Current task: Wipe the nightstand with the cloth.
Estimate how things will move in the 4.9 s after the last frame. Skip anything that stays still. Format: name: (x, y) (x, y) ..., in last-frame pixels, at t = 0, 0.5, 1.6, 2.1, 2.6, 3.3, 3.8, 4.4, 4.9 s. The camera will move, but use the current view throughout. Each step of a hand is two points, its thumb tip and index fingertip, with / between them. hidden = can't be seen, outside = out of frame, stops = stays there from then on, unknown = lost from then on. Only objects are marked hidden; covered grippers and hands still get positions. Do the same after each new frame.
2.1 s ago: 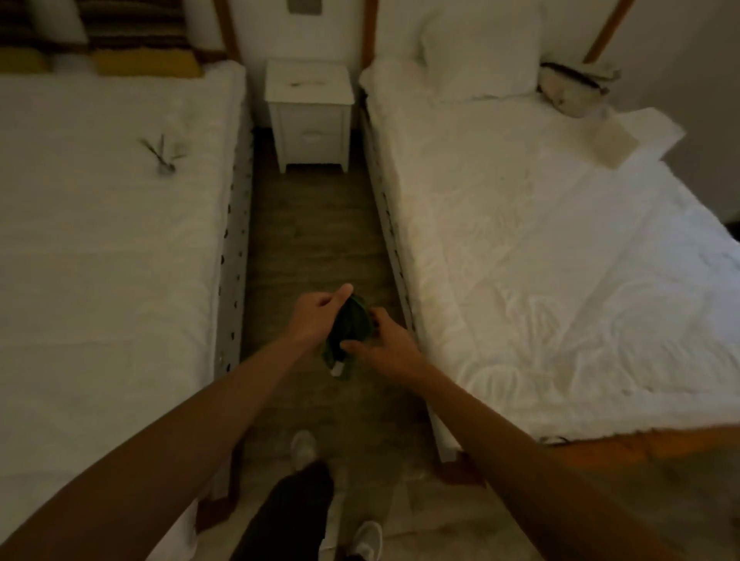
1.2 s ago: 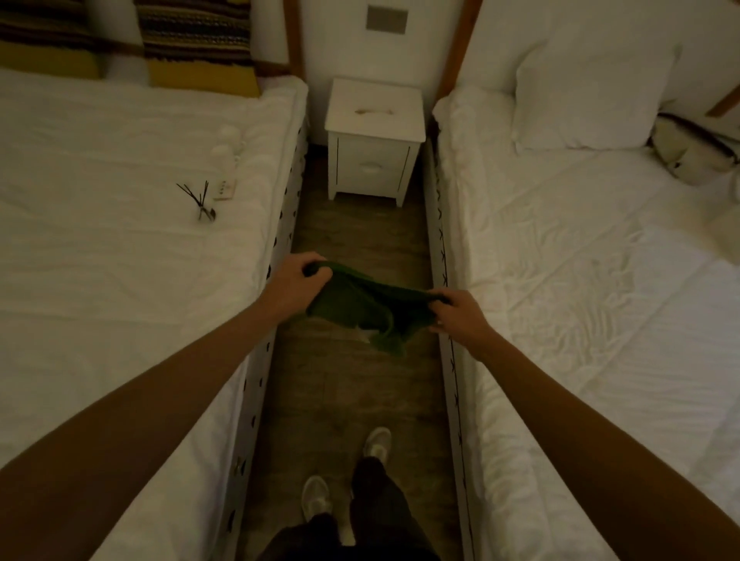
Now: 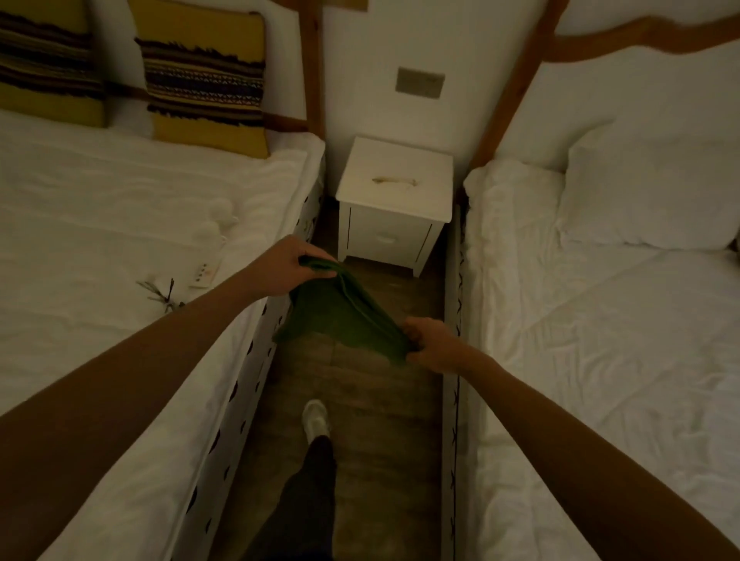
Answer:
dark green cloth: (341, 312) (358, 198) (362, 163) (375, 171) (370, 156) (378, 169) (384, 185) (424, 172) (395, 167)
left hand: (335, 277)/(347, 265) (313, 179)/(318, 172) (353, 177)/(354, 178) (348, 159)/(347, 162) (347, 147)/(346, 152) (361, 153)/(356, 151) (362, 162)/(357, 152) (369, 167)/(368, 154) (370, 165)/(369, 156)
right hand: (408, 357)/(396, 335) (402, 213)/(400, 212) (391, 163)/(388, 162) (349, 182)/(356, 174) (354, 160)/(356, 149) (362, 173)/(362, 162) (367, 194)/(369, 183) (408, 172)/(422, 167) (380, 172)/(381, 163)

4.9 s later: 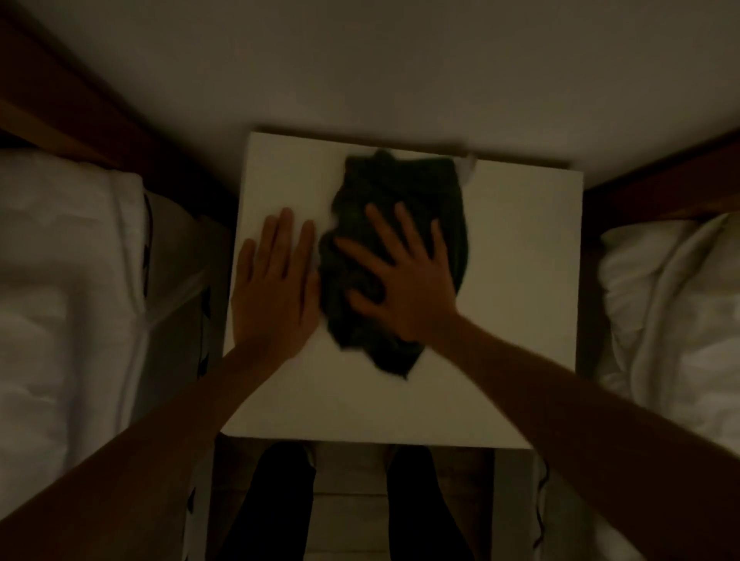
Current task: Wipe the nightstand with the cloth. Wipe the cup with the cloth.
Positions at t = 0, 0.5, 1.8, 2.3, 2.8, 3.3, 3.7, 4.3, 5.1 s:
dark green cloth: (395, 254) (499, 375) hidden hidden outside outside hidden hidden hidden
left hand: (311, 269)/(302, 223) (316, 272)/(317, 225) (325, 270)/(322, 221) (304, 354)/(308, 299) (245, 447)/(257, 420) unknown
right hand: (347, 287)/(347, 236) (470, 362)/(515, 332) unknown

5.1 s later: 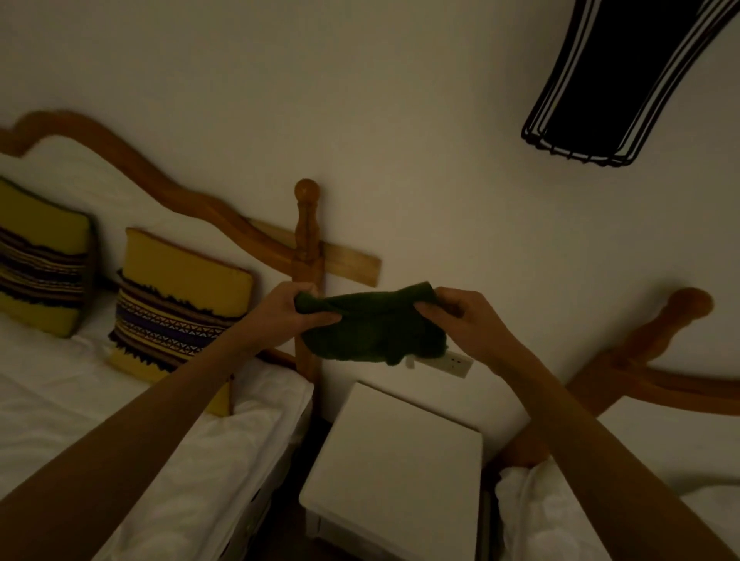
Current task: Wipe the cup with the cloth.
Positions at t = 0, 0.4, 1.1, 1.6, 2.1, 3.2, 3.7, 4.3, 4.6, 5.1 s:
dark green cloth: (372, 325) (357, 333) (368, 355) (327, 392) (250, 451) (223, 447) (234, 322) (368, 251) (387, 240) (388, 232)
white cup with handle: (96, 544) (96, 544) (96, 544) (96, 544) (96, 544) (111, 497) (209, 340) (336, 252) (359, 239) (367, 239)
left hand: (336, 319)/(322, 318) (349, 294)/(356, 303) (344, 359)/(348, 369) (333, 378)/(328, 377) (240, 441)/(242, 448) (138, 505)/(104, 488) (232, 348)/(205, 326) (351, 268)/(340, 231) (361, 258)/(357, 209) (370, 270)/(363, 218)
right hand: (415, 361)/(419, 364) (366, 287)/(363, 294) (378, 339)/(366, 339) (335, 393)/(339, 372) (243, 445)/(245, 437) (217, 445)/(227, 435) (226, 335)/(237, 315) (354, 230)/(354, 221) (376, 216)/(370, 215) (370, 210)/(359, 218)

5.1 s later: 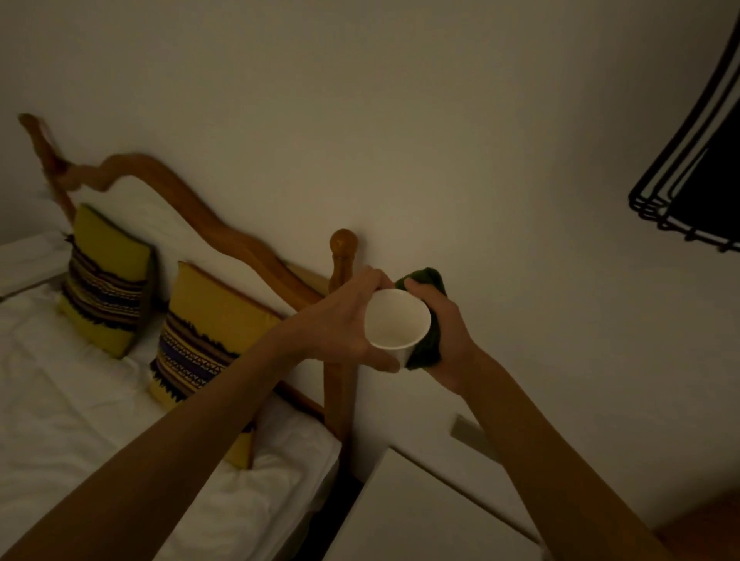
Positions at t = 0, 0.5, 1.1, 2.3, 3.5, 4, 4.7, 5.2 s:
dark green cloth: (425, 315) (390, 306) (374, 309) (379, 302) (364, 274) (382, 269) (355, 311) (344, 338)
white cup with handle: (397, 326) (354, 315) (330, 295) (335, 296) (310, 276) (334, 282) (306, 284) (294, 284)
left hand: (397, 365)/(395, 294) (363, 352)/(356, 285) (356, 322)/(331, 259) (339, 320)/(324, 267) (338, 241)/(334, 251) (347, 274)/(341, 260) (331, 320)/(307, 254) (298, 285)/(304, 261)
right hand: (405, 284)/(390, 294) (371, 271)/(347, 283) (360, 284)/(360, 265) (371, 267)/(369, 277) (365, 238)/(358, 209) (372, 240)/(389, 222) (359, 272)/(329, 267) (338, 303)/(328, 304)

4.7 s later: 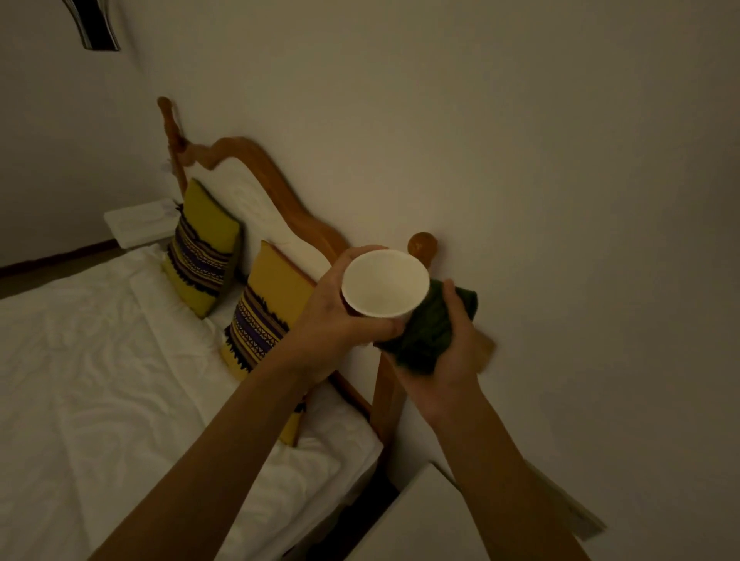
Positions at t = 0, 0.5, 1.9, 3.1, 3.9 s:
dark green cloth: (430, 326) (413, 352) (325, 410) (211, 503) (200, 508)
white cup with handle: (385, 290) (373, 289) (271, 373) (156, 513) (149, 510)
left hand: (405, 332)/(389, 257) (377, 290)/(384, 264) (303, 388)/(262, 356) (192, 523)/(152, 507) outside/(95, 541)
right hand: (441, 285)/(409, 273) (413, 314)/(401, 311) (314, 384)/(309, 391) (207, 487)/(208, 499) (193, 491)/(196, 504)

